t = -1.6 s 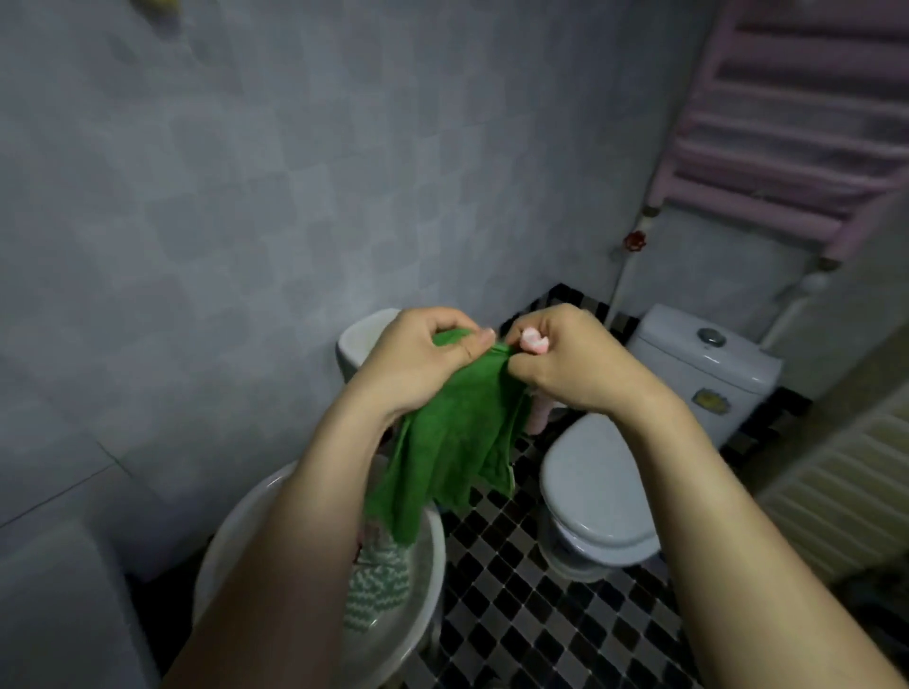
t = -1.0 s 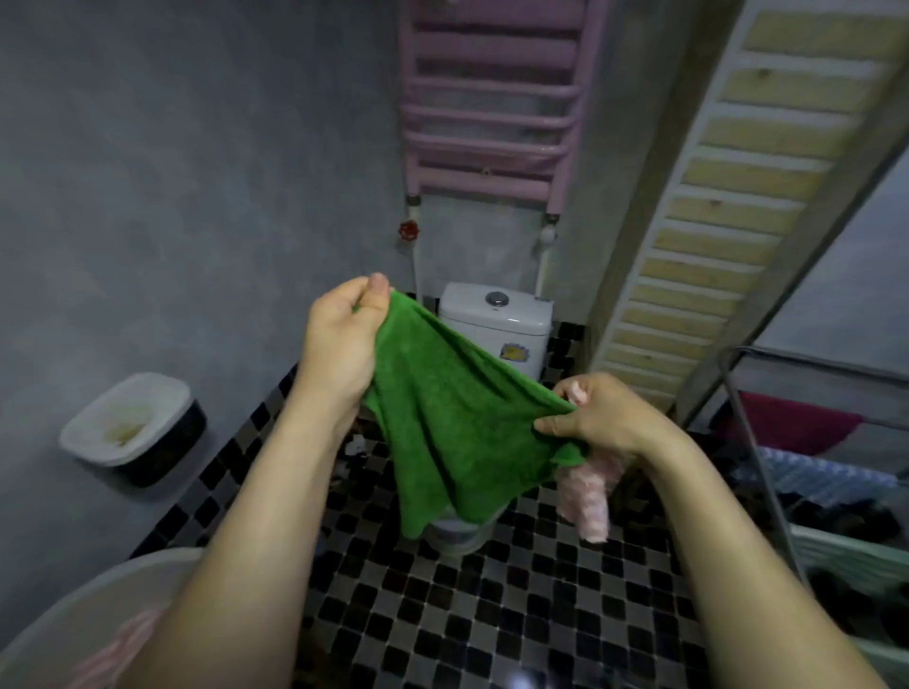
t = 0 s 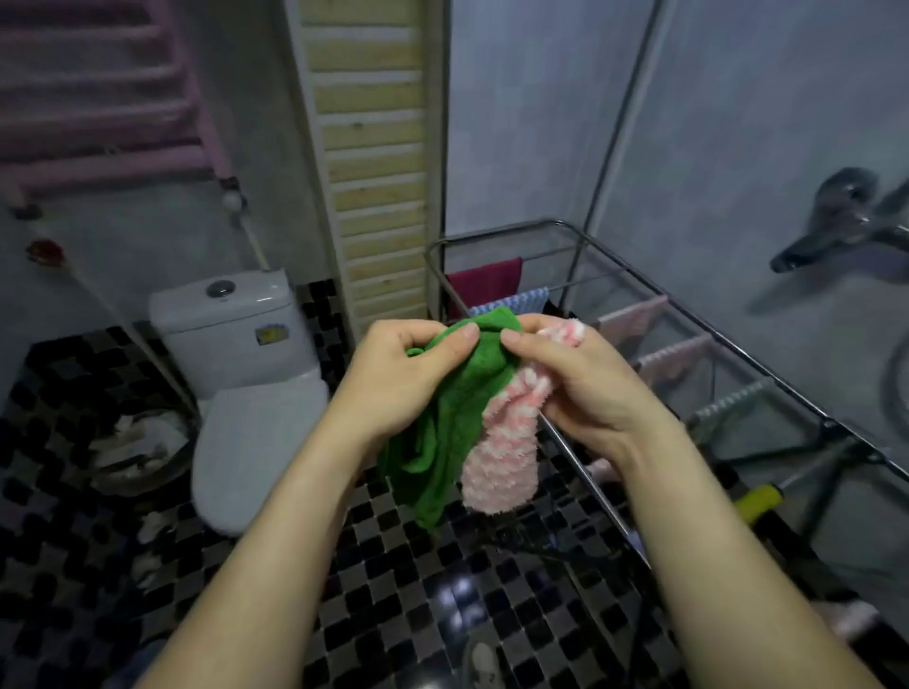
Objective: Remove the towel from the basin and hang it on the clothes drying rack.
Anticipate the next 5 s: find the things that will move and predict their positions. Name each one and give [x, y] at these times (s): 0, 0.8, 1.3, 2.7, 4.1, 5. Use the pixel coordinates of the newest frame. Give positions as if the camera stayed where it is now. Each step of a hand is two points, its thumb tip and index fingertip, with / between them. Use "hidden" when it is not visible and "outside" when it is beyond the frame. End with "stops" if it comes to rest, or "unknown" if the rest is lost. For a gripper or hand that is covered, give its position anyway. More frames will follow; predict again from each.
solid green towel: [447, 419] outside outside hidden outside outside
pink and white striped towel: [507, 448] outside outside hidden outside outside
left hand: [477, 327]/[484, 359] outside outside unknown
right hand: [501, 341]/[478, 335] outside outside unknown

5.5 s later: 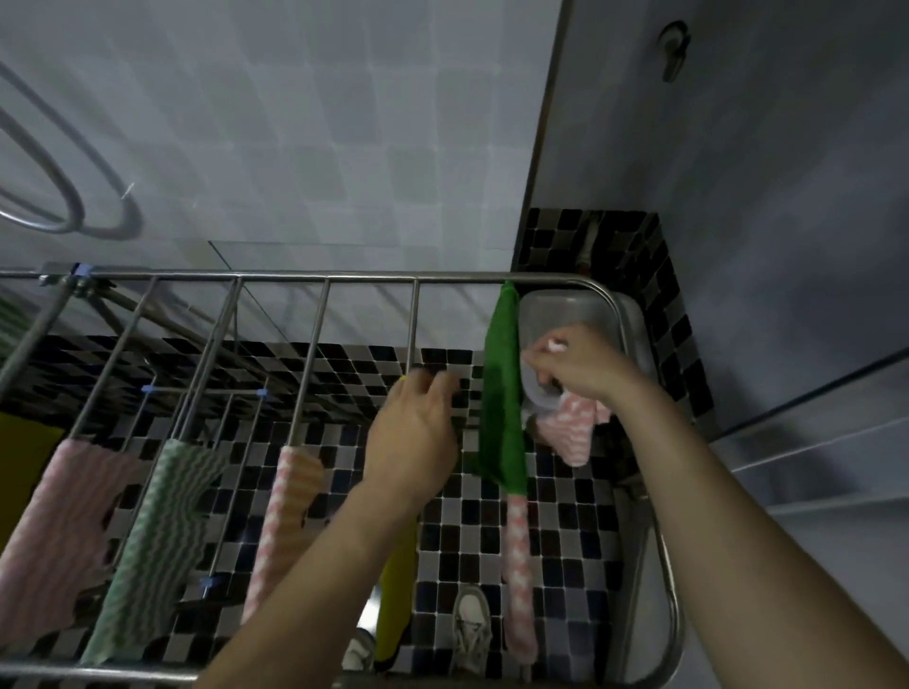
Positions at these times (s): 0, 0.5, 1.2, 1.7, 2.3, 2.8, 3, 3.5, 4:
solid green towel: [501, 391] [501, 391] [501, 391] [504, 390] [510, 362] [507, 360] [500, 369] [517, 360] [516, 363]
pink and white striped towel: [572, 423] [584, 536] [579, 540] [559, 380] [582, 361] [549, 375] [541, 364] [541, 372] [539, 361]
pink and white striped towel: [520, 575] [520, 577] [526, 573] [513, 553] stops
left hand: [447, 409]/[458, 381] [546, 563]/[511, 584] [532, 537]/[512, 566] [481, 317]/[481, 301] [508, 274]/[487, 276] [496, 278]/[480, 283] [489, 280]/[481, 284] [531, 431]/[500, 442] [548, 435]/[516, 443]
right hand: [524, 356]/[527, 366] [506, 468]/[540, 479] [522, 434]/[565, 462] [538, 313]/[539, 293] [562, 278]/[565, 297] [544, 283]/[552, 297] [534, 292]/[537, 309] [504, 295]/[522, 315] [506, 277]/[519, 295]

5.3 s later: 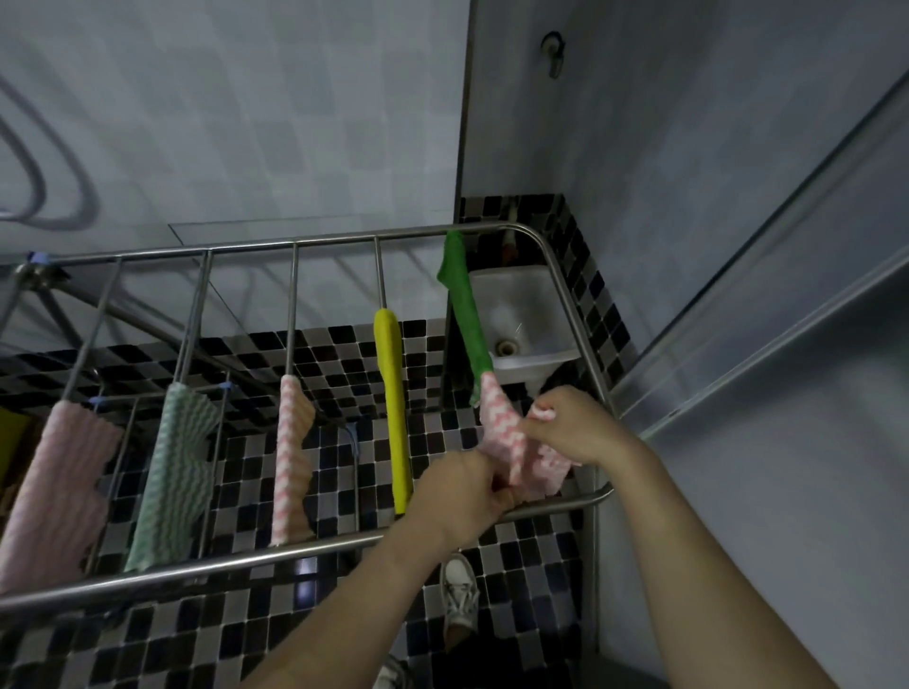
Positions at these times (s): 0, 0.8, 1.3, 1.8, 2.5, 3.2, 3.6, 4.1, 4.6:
pink and white striped towel: [547, 466] [511, 400] [430, 407] [397, 405] [288, 272] [387, 311] [386, 303] [382, 289] [379, 282]
left hand: [523, 487]/[497, 494] [497, 384]/[508, 402] [363, 387]/[379, 399] [356, 356]/[353, 366] [162, 256]/[145, 252] [320, 277]/[338, 266] [358, 275]/[348, 252] [398, 332]/[378, 292] [388, 312]/[383, 307]
right hand: [515, 422]/[552, 428] [549, 319]/[521, 332] [468, 322]/[446, 339] [382, 368]/[350, 316] [356, 201]/[336, 213] [425, 248]/[427, 256] [423, 249]/[416, 258] [371, 252]/[381, 274] [375, 290]/[387, 286]

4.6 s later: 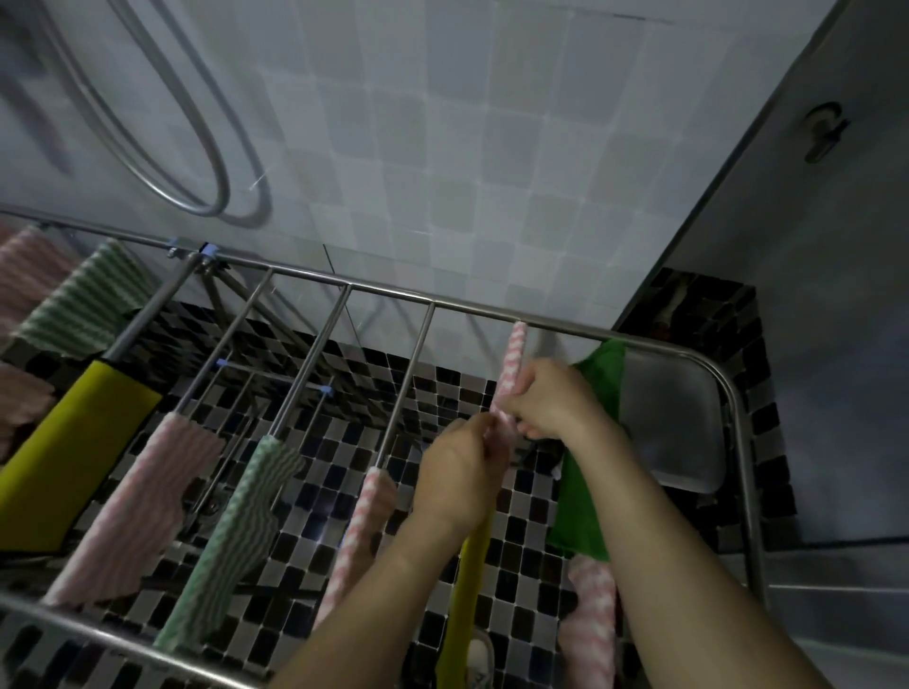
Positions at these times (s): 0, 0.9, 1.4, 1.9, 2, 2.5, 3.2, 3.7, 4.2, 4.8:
pink and white striped towel: [508, 384] [506, 405] [506, 405] hidden hidden hidden hidden hidden hidden hidden
left hand: [508, 434]/[504, 421] [331, 641]/[326, 588] outside/[213, 669] outside outside unknown
right hand: [501, 394]/[516, 392] [346, 540]/[343, 514] [287, 574]/[294, 539] outside outside unknown

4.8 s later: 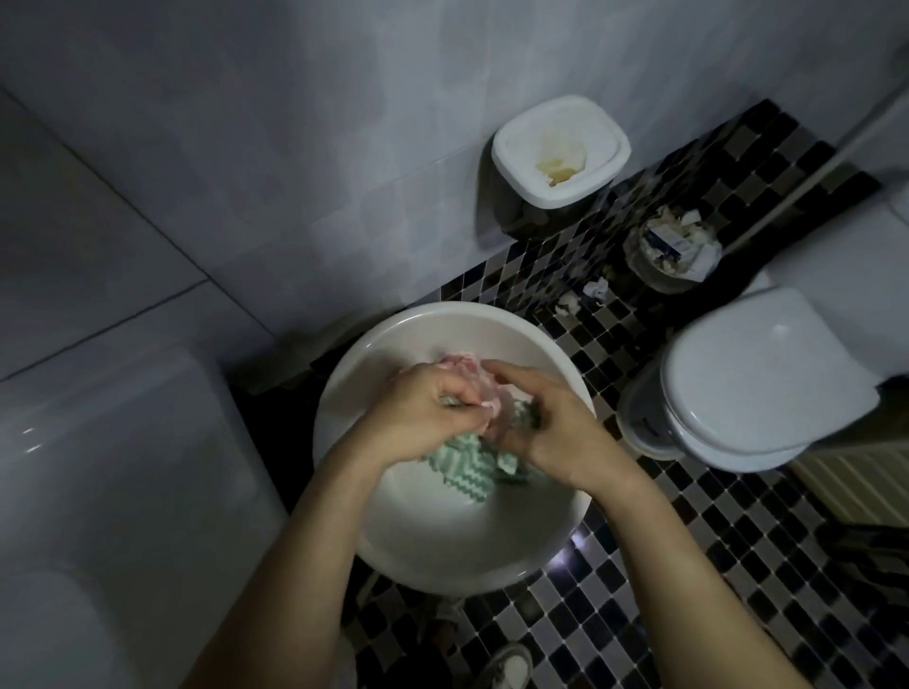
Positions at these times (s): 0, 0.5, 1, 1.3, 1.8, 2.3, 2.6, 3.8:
green and white striped towel: [514, 448] [550, 492] [705, 595] outside outside outside outside hidden
green and white striped towel: [447, 452] [414, 457] [401, 487] [511, 549] outside outside outside hidden
pink and white striped towel: [473, 391] [492, 413] [535, 471] [717, 604] outside outside outside hidden
left hand: [493, 416]/[490, 423] [456, 381]/[461, 395] [442, 379]/[456, 420] [506, 454]/[561, 453] outside unknown
right hand: [487, 437]/[473, 367] [519, 455]/[508, 456] [670, 554]/[658, 564] outside unknown

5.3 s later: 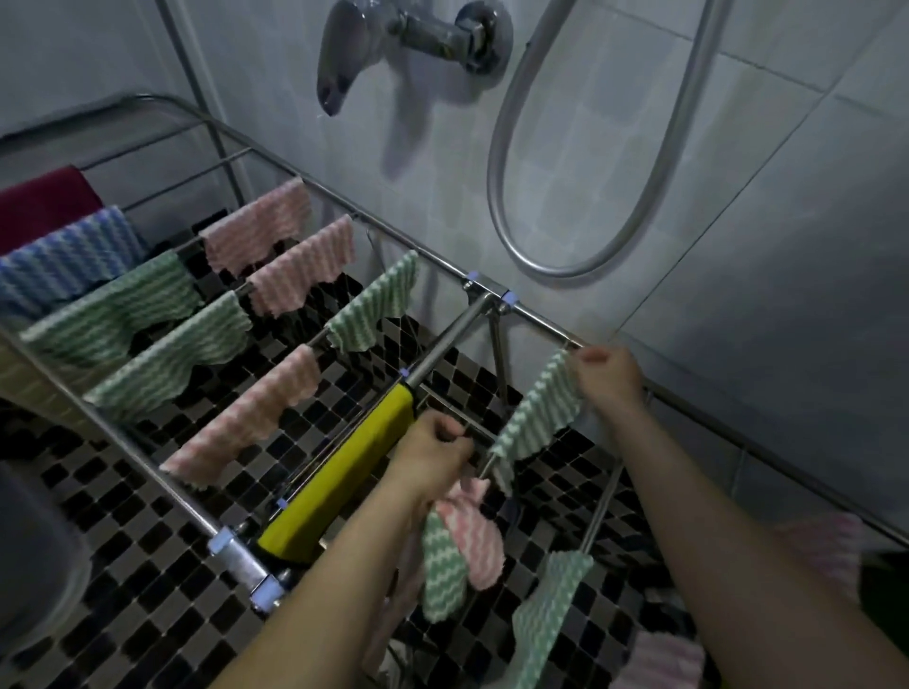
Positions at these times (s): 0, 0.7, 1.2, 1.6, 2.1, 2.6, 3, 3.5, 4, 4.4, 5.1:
green and white striped towel: [540, 412] [537, 390] [563, 409] stops
green and white striped towel: [443, 568] [447, 569] [452, 625] [507, 655] [579, 654] [620, 672] [701, 676] outside [793, 585] [855, 600] [746, 560]
pink and white striped towel: [473, 528] [478, 539] [482, 575] [544, 575] [631, 560] [744, 597] outside [840, 651] outside outside [862, 645]
left hand: [465, 442]/[461, 435] [505, 430]/[505, 443] [475, 433]/[490, 446] [511, 475]/[486, 423] [526, 637]/[527, 518] [629, 573]/[723, 520] [716, 520]/[762, 491] [784, 590]/[797, 526] [677, 526]/[730, 556] [695, 510]/[715, 531] [664, 478]/[700, 473]
right hand: [566, 360]/[567, 360] [561, 348]/[565, 363] [531, 498]/[490, 465] [534, 591]/[486, 545] [647, 568]/[589, 539] [704, 569]/[746, 433] [748, 591]/[750, 599] [778, 607]/[760, 573] [874, 545]/[890, 555] outside [835, 544]/[855, 580]

